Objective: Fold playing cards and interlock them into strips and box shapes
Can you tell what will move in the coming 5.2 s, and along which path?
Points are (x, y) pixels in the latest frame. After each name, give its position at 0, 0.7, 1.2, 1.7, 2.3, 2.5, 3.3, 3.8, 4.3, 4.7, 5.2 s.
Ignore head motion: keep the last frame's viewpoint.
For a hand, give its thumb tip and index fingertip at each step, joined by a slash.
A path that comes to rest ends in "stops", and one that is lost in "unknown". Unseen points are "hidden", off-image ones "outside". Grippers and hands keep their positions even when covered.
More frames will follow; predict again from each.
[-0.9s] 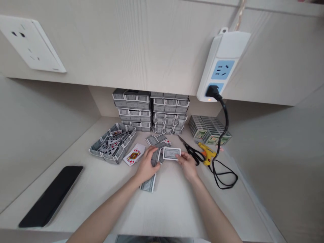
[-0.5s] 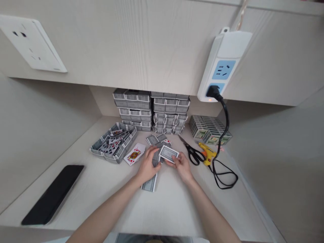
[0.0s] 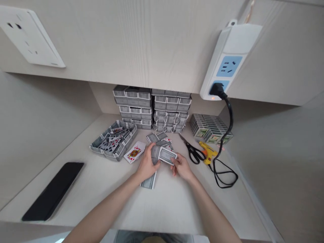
long strip of interlocked cards: (151, 171) (155, 172) (155, 168) (155, 168) (155, 168) (155, 168) (155, 171) (158, 168) (149, 159) stops
gray-backed playing card: (168, 156) (169, 158) (170, 157) (171, 158) (170, 158) (170, 159) (170, 159) (171, 156) (160, 144) stops
red face playing card: (135, 153) (135, 153) (135, 153) (132, 154) (134, 150) (134, 149) (158, 149) (174, 152) (168, 152) (165, 156) (164, 155)
left hand: (158, 160)/(155, 143) (162, 164)/(161, 146) (153, 153)/(155, 142) (141, 156)/(144, 145) (145, 153)/(147, 146) (143, 152)/(147, 146) (152, 150)/(153, 144) (159, 154)/(160, 155) (148, 146)/(147, 145) stops
right hand: (170, 158)/(171, 158) (169, 158)/(171, 162) (170, 156)/(171, 160) (170, 157)/(170, 159) (169, 157)/(170, 160) (169, 157)/(170, 161) (172, 159)/(169, 161) (173, 155)/(170, 158) (174, 154)/(176, 147) (170, 157)/(173, 153) (170, 157)/(174, 152)

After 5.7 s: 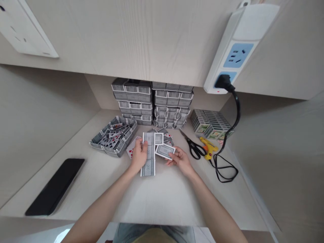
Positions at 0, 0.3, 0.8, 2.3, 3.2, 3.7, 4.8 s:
long strip of interlocked cards: (149, 155) (149, 155) (150, 156) (152, 159) (153, 161) (155, 161) (155, 163)
gray-backed playing card: (158, 138) (159, 140) (159, 141) (162, 144) (164, 146) (166, 146) (167, 147)
red face playing card: (165, 151) (166, 151) (164, 155) (165, 159) (165, 160) stops
left hand: (146, 143)/(145, 141) (147, 143)/(146, 141) (148, 144)/(147, 142) (153, 147)/(150, 145) (155, 149)/(152, 146) (156, 149)/(153, 146) (161, 153)/(156, 148)
right hand: (169, 154)/(171, 150) (170, 154)/(171, 150) (170, 156)/(168, 151) (168, 158)/(168, 157) (166, 158)/(167, 160) (167, 157)/(166, 159) (166, 159)/(167, 163)

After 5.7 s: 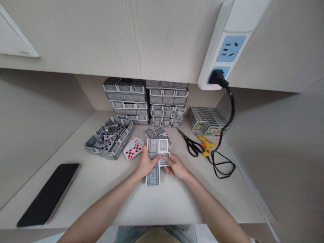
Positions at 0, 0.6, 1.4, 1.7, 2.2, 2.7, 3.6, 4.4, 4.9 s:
long strip of interlocked cards: (153, 163) (154, 162) (154, 162) (154, 162) (161, 150) (160, 151) (160, 152) (161, 155) (155, 168)
gray-backed playing card: (163, 146) (163, 145) (164, 144) (165, 145) (174, 138) (173, 139) (172, 139) (173, 140) (163, 147)
red face playing card: (164, 160) (164, 159) (165, 158) (165, 159) (172, 151) (171, 152) (171, 152) (172, 155) (166, 161)
red hearts number card: (133, 148) (133, 148) (133, 148) (133, 148) (136, 143) (135, 144) (144, 151) (150, 158) hidden
left hand: (160, 154)/(153, 148) (160, 154)/(153, 147) (158, 152)/(153, 146) (159, 151)/(154, 147) (143, 153)/(140, 141) (138, 152)/(142, 149) (146, 151)/(141, 152) (152, 148)/(153, 149) (155, 156)/(156, 158)
right hand: (164, 157)/(165, 162) (163, 157)/(165, 161) (163, 156)/(164, 162) (163, 156)/(164, 163) (172, 148)/(172, 155) (171, 148)/(171, 155) (171, 149)/(171, 155) (172, 152)/(168, 153) (165, 160)/(163, 163)

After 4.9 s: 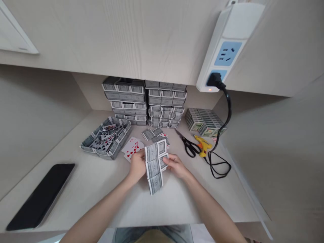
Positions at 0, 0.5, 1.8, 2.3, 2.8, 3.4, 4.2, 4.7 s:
long strip of interlocked cards: (153, 168) (159, 155) (147, 144) (148, 145) (148, 146) (150, 148) stops
gray-backed playing card: (162, 147) (167, 139) (153, 128) (155, 129) (157, 130) (161, 133) (163, 135) (163, 135)
red face playing card: (164, 161) (169, 151) (157, 139) (157, 141) (159, 143) (161, 146) (163, 148) (163, 148)
red hearts number card: hidden hidden (167, 151) (167, 151) (166, 159) (167, 162) stops
left hand: (154, 157)/(154, 158) (161, 157)/(159, 153) (145, 144)/(146, 143) (146, 145)/(146, 144) (147, 146)/(147, 144) (149, 148)/(148, 148) (151, 149)/(150, 150) (151, 149)/(149, 154)
right hand: (164, 160)/(161, 163) (170, 149)/(167, 150) (165, 155)/(162, 156) (165, 156)/(162, 157) (163, 164)/(163, 168) (164, 168)/(166, 172) stops

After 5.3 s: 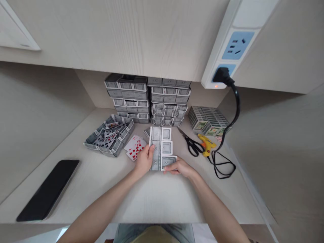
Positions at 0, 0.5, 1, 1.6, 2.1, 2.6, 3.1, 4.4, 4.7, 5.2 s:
long strip of interlocked cards: (156, 148) (151, 143) (152, 145) (163, 140) (162, 140) (161, 142) (161, 143) (151, 156) (152, 150) (146, 155)
gray-backed playing card: (166, 134) (159, 128) (161, 130) (171, 126) (169, 127) (168, 127) (168, 127) (155, 134) (158, 131) (163, 142)
red face playing card: (167, 148) (162, 141) (163, 143) (173, 138) (172, 138) (171, 139) (171, 140) (161, 146) (162, 143) (160, 156)
red hearts number card: (169, 163) (164, 155) (164, 157) (174, 151) (174, 151) (173, 152) (173, 152) (167, 160) (166, 157) (155, 171)
red hearts number card: (134, 146) (134, 146) (134, 146) (134, 146) (141, 144) (139, 143) (139, 141) hidden hidden (177, 146)
left hand: (153, 147)/(153, 154) (148, 144)/(148, 149) (150, 145)/(149, 151) (146, 143)/(145, 139) (141, 152)/(141, 143) (140, 149)/(137, 139) (140, 148)/(139, 141) (155, 151)/(156, 150) (149, 141)/(151, 143) (149, 146)/(149, 140)
right hand: (165, 169)/(164, 169) (167, 155)/(163, 156) (165, 158)/(162, 160) (171, 150)/(170, 148) (171, 150)/(170, 148) (171, 151)/(169, 149) (171, 151)/(169, 150) (166, 160)/(163, 159) (168, 153)/(164, 156) (180, 144)/(185, 139)

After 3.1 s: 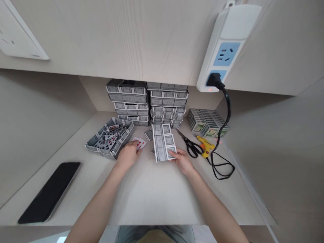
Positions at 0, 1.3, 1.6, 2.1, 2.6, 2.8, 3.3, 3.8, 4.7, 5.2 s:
long strip of interlocked cards: (159, 142) (149, 154) (150, 148) (145, 154) (159, 172) stops
gray-backed playing card: (167, 129) (154, 135) (157, 132) (161, 143) (173, 161) stops
red face playing card: (169, 140) (159, 147) (161, 144) (158, 156) (171, 173) stops
red hearts number card: (171, 153) (166, 160) (165, 157) (155, 171) (173, 194) stops
red hearts number card: (139, 143) hidden hidden (176, 147) (179, 143) (174, 145) (173, 146) (173, 146) (170, 145) (167, 145)
folded gray card piece: (153, 152) (153, 152) (153, 152) (153, 152) (153, 152) (160, 151) (158, 153) (157, 153) (154, 145) (153, 145)
left hand: (140, 150)/(139, 143) (155, 153)/(156, 151) (148, 143)/(151, 145) (149, 147)/(148, 141) (157, 156)/(158, 150) (158, 158)/(163, 147) (157, 160)/(161, 148) (159, 160)/(160, 148) (155, 154)/(155, 142) (155, 154)/(156, 143)
right hand: (170, 152)/(168, 151) (165, 161)/(162, 160) (167, 154)/(164, 157) (179, 146)/(184, 140) (182, 144)/(184, 146) (176, 147)/(178, 146) (175, 148)/(178, 147) (174, 148)/(178, 147) (172, 148)/(173, 147) (170, 149)/(170, 149)

